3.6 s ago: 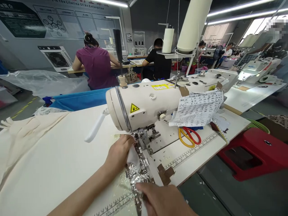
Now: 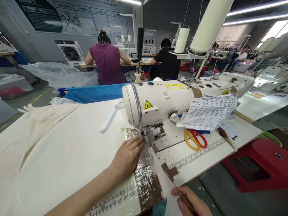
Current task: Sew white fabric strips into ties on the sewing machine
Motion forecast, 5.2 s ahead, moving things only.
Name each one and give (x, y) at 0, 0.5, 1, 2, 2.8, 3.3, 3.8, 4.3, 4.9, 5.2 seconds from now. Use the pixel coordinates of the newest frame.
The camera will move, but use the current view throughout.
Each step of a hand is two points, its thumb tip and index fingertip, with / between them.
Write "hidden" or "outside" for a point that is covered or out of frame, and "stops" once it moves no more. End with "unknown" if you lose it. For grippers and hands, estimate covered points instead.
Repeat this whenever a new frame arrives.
sheer white fabric piece: (164, 180) (157, 182) (157, 183) (148, 176) (134, 178) (141, 160) (140, 158) stops
wooden-handled awl: hidden hidden (170, 179) (157, 157) (131, 170) (150, 149) (149, 148) hidden hidden hidden
left hand: (137, 149)/(145, 142) (135, 149)/(145, 142) (136, 145)/(146, 143) (137, 148)/(146, 145) (140, 140)/(141, 145) (138, 136)/(141, 139) (139, 136)/(141, 138) (139, 137)/(141, 138) (137, 137)/(135, 140) (138, 137)/(140, 139)

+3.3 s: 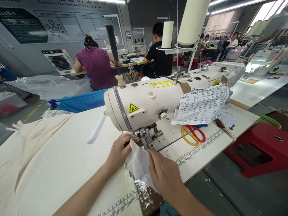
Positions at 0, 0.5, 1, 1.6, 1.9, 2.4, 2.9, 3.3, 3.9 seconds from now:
sheer white fabric piece: (139, 164) (138, 162) (139, 161) (138, 160) (138, 160) (145, 181) (148, 182) (149, 180) (150, 174)
wooden-handled awl: (147, 151) (146, 150) hidden hidden hidden (162, 187) (163, 186) (159, 178) (155, 172)
left hand: (134, 139)/(137, 142) (134, 139)/(138, 141) (135, 140)/(137, 141) (133, 140)/(132, 144) (134, 140)/(136, 142) (137, 148)/(142, 145) (137, 153)/(143, 144) (138, 155)/(144, 144) (142, 163)/(147, 149)
right hand: (154, 158)/(148, 151) (151, 157)/(146, 150) (150, 158)/(145, 149) (149, 159)/(146, 148) (150, 157)/(146, 146) (168, 195)/(160, 186) (170, 191)/(161, 188) (167, 184)/(159, 180) (162, 179)/(155, 175)

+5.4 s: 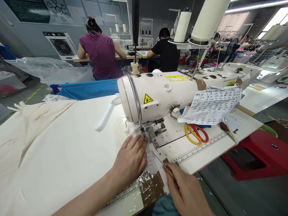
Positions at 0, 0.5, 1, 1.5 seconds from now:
sheer white fabric piece: (151, 157) (140, 138) (136, 135) (132, 129)
wooden-handled awl: (165, 166) (173, 164) (174, 164) (171, 161)
left hand: (147, 152)/(148, 140) (147, 156)/(149, 143) (148, 158)/(149, 143) (146, 153)/(148, 139)
right hand: (169, 173)/(162, 168) (174, 168)/(169, 167) (174, 169)/(169, 164) (171, 166)/(166, 158)

